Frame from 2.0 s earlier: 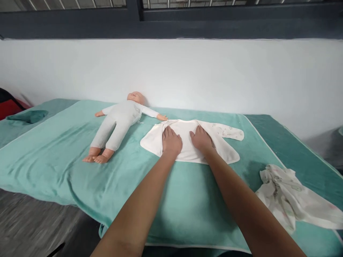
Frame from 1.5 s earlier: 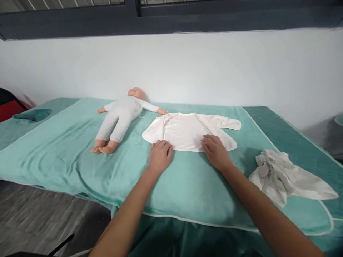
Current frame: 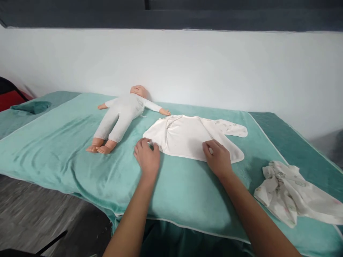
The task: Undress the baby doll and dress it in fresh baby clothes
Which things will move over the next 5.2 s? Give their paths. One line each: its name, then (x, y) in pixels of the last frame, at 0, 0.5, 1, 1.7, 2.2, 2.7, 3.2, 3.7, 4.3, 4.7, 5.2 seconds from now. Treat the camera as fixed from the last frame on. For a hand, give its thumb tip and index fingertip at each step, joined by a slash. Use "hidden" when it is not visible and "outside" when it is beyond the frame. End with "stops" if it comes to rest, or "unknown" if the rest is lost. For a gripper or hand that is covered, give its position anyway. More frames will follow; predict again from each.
white patterned baby shirt: (187, 137) (192, 137) (196, 138) (198, 138) (197, 138) (198, 138) (197, 138) (197, 137) (201, 137) (203, 135) (194, 141)
left hand: (154, 143)/(151, 141) (151, 136)/(145, 130) (174, 144)/(179, 140) (146, 128)/(149, 125) (140, 125)/(144, 119) (142, 123)/(145, 121) (155, 132)/(157, 128) (171, 151)/(172, 151) (169, 152)/(171, 151) (184, 148)/(183, 149) (153, 137)/(152, 139)
right hand: (205, 143)/(202, 146) (173, 129)/(178, 122) (176, 129)/(179, 122) (182, 130)/(177, 122) (182, 130)/(176, 122) (176, 131)/(172, 125) (176, 131)/(170, 126) (179, 124)/(181, 114) (187, 124)/(182, 120) (190, 122)/(186, 117) (182, 118)/(179, 112)

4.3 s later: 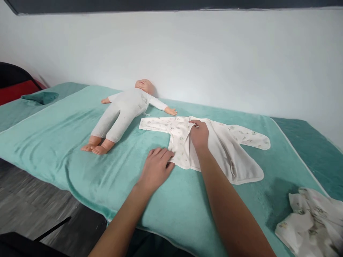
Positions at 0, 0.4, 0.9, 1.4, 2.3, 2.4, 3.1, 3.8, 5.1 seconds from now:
white patterned baby shirt: (210, 145) (213, 143) (201, 150) (205, 143) (208, 142) (209, 143) (209, 144) (202, 147) (203, 144)
left hand: (170, 159)/(173, 158) (188, 157)/(187, 158) (153, 141)/(153, 143) (156, 146)/(148, 141) (186, 160)/(195, 157) (187, 159)/(193, 159) (189, 159)/(189, 157) (185, 153)/(188, 149) (168, 152)/(174, 153)
right hand: (195, 127)/(189, 122) (198, 126)/(194, 119) (189, 121)/(187, 113) (182, 126)/(179, 122) (177, 127)/(185, 126) (177, 132)/(182, 131) (180, 128)/(183, 131) (200, 126)/(201, 128) (175, 122)/(173, 120)

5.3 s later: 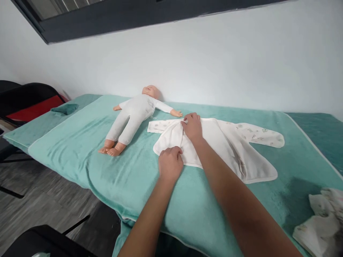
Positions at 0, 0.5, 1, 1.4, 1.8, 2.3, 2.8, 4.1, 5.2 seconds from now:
white patterned baby shirt: (209, 143) (211, 144) (210, 142) (210, 143) (204, 144) (206, 143) (205, 143) (206, 144) (228, 152)
left hand: (174, 153)/(180, 153) (175, 153)/(181, 153) (175, 153)/(182, 153) (175, 152)/(181, 153) (177, 154)/(184, 155) (184, 161)/(187, 163) (184, 160)/(187, 162) (187, 162)/(186, 166) (190, 166)/(195, 164)
right hand: (183, 121)/(183, 120) (182, 121)/(181, 121) (182, 117)/(179, 117) (185, 121)/(185, 117) (202, 127)/(209, 120) (210, 136)/(217, 129) (210, 149)/(218, 139) (217, 173)/(218, 177) (219, 172)/(220, 177)

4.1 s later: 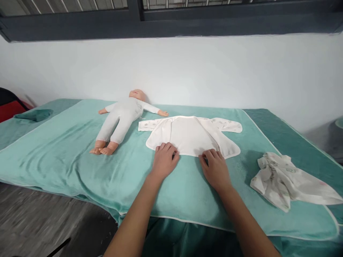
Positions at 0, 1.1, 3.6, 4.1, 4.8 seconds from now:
white patterned baby shirt: (190, 136) (207, 140) (207, 140) (207, 140) (175, 139)
baby doll: (126, 111) (126, 111) (186, 122) (191, 130) (198, 134)
left hand: (177, 151)/(176, 154) (180, 153)/(183, 151) (181, 121)/(181, 122) (187, 128)/(187, 130) (177, 126)/(179, 127)
right hand: (200, 155)/(201, 158) (202, 154)/(203, 158) (184, 94)/(194, 91) (189, 106)/(195, 96) (165, 118)/(167, 115)

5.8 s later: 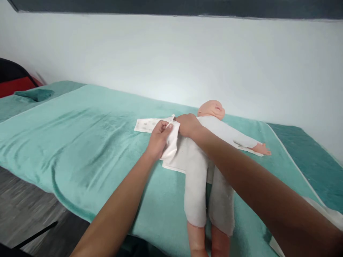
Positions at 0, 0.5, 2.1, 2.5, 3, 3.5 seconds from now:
white patterned baby shirt: (177, 151) (179, 149) (208, 156) (212, 158) (218, 156) (227, 154)
baby doll: (209, 150) (210, 144) (185, 149) (181, 148) (178, 142) (177, 145)
left hand: (171, 123)/(168, 127) (173, 126)/(167, 131) (216, 123)/(215, 121) (224, 134)/(229, 133) (215, 126)/(222, 127) (219, 131)/(220, 124)
right hand: (174, 126)/(176, 126) (235, 127)/(234, 127) (243, 132)/(242, 131) (264, 130)/(256, 129) unknown

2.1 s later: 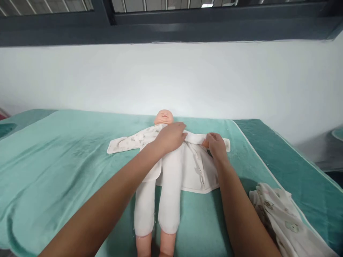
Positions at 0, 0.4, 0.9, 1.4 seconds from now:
baby doll: (162, 158) (162, 158) (157, 153) (158, 155)
left hand: (182, 131)/(183, 129) (194, 138)/(199, 136) (185, 133)/(191, 132) (190, 136)/(191, 129)
right hand: (210, 133)/(210, 132) (223, 130)/(219, 129) unknown

